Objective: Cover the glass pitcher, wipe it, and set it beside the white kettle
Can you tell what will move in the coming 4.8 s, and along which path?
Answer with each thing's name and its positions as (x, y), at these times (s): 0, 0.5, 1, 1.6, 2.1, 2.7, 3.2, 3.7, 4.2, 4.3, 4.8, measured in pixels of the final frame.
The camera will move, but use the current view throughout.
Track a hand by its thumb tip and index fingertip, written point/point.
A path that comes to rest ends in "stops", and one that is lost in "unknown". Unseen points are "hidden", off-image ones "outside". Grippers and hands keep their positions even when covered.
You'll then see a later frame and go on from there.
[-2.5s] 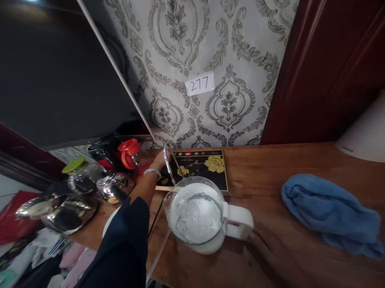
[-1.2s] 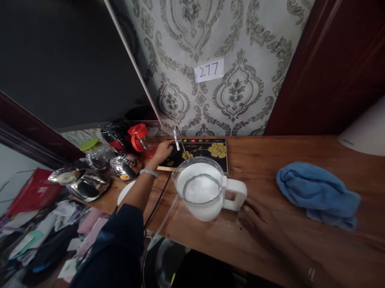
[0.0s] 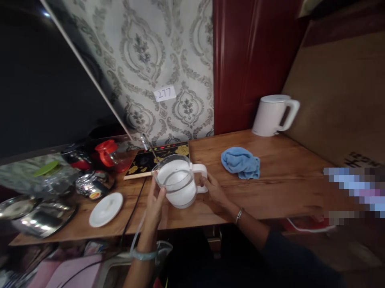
glass pitcher with white handle: (177, 182) (190, 181) (192, 183) stops
round white pitcher lid: (106, 210) (106, 210) (106, 210) (106, 210) (106, 210) (109, 210) (132, 201) (171, 180) (168, 177) (168, 178) (182, 174)
blue cloth: (241, 162) (241, 162) (234, 160) (230, 170) (241, 169) stops
left hand: (165, 186)/(156, 171) (178, 185)/(168, 168) (181, 188)/(172, 170) (175, 196)/(175, 188) (117, 209)/(111, 201) (109, 208)/(107, 211) (129, 201)/(129, 192) (167, 178)/(169, 171) (164, 177)/(167, 171) (164, 177)/(167, 171) (179, 173)/(182, 165)
right hand: (200, 177)/(201, 182) (220, 174)/(213, 179) (235, 169)/(236, 156) (234, 174)/(230, 167) (241, 176)/(242, 165) (245, 175)/(241, 171) (246, 174)/(242, 171) stops

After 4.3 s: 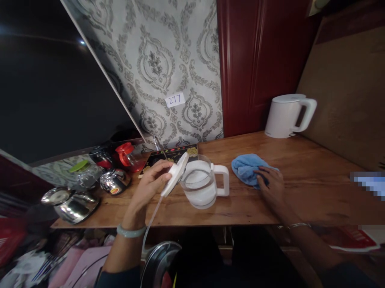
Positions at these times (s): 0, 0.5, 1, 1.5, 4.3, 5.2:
round white pitcher lid: (175, 174) (188, 171) (193, 166) stops
blue cloth: (251, 170) (252, 168) (251, 168) (252, 168) (167, 190) (172, 199)
left hand: (172, 173)/(175, 168) (185, 170)/(189, 164) (190, 165)/(194, 162) (191, 165)/(195, 161) (175, 196)/(162, 178) (174, 201)/(173, 199)
right hand: (258, 175)/(252, 172) (257, 174)/(252, 172) (257, 174)/(252, 172) (257, 174)/(251, 172) (242, 191)/(237, 184) (216, 176)/(222, 182)

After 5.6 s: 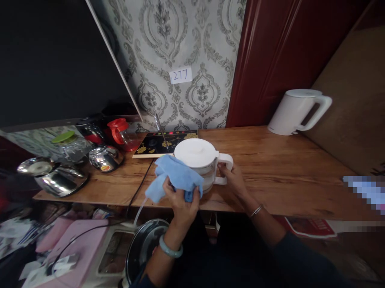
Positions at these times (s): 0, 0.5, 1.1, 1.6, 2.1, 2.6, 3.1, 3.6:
blue cloth: (175, 178) (166, 180) (175, 180) (218, 197) (206, 188) (256, 167) (209, 141) (183, 136)
left hand: (193, 186)/(187, 180) (170, 185)/(165, 179) (181, 188)/(178, 185) (227, 207)/(234, 204) (178, 173)/(166, 157) (193, 178)/(175, 162) (191, 182)/(177, 167) (190, 183)/(177, 168)
right hand: (217, 163)/(222, 171) (217, 163)/(220, 169) (218, 163)/(219, 167) (226, 212)/(223, 187) (213, 200)/(202, 189) (265, 160)/(262, 159) (209, 144)/(205, 150) (185, 136)/(187, 143)

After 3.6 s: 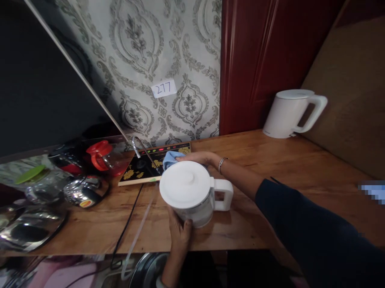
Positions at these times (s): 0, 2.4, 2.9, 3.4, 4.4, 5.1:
glass pitcher with white handle: (191, 200) (194, 207) (194, 199) (195, 199) (190, 196) (227, 187)
round white pitcher lid: (185, 183) (186, 185) (190, 178) (189, 177) (182, 175) (220, 165)
blue cloth: (173, 158) (162, 263) (168, 231) (172, 211) (176, 230) (200, 218)
left hand: (187, 218)/(170, 196) (157, 239)/(154, 222) unknown
right hand: (175, 159)/(179, 165) (179, 280)/(160, 267) (229, 194)/(223, 182) (227, 191)/(221, 192) (214, 187)/(215, 186) (260, 180)/(254, 178)

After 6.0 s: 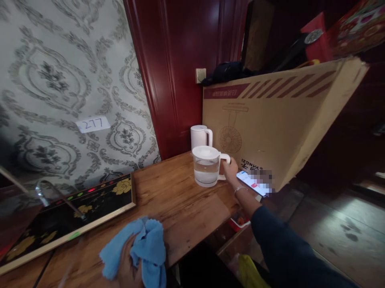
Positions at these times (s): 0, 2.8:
glass pitcher with white handle: (206, 168) (213, 156)
round white pitcher lid: (206, 152) (210, 141)
right hand: (225, 160)/(224, 160) (204, 145)/(207, 142)

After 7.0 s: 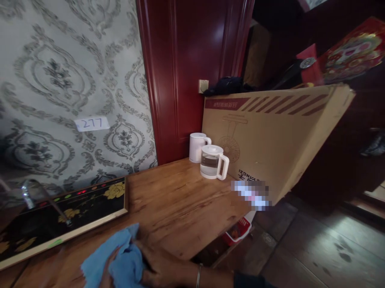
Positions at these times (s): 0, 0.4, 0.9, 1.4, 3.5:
blue cloth: hidden (136, 274) (149, 246) outside (175, 211)

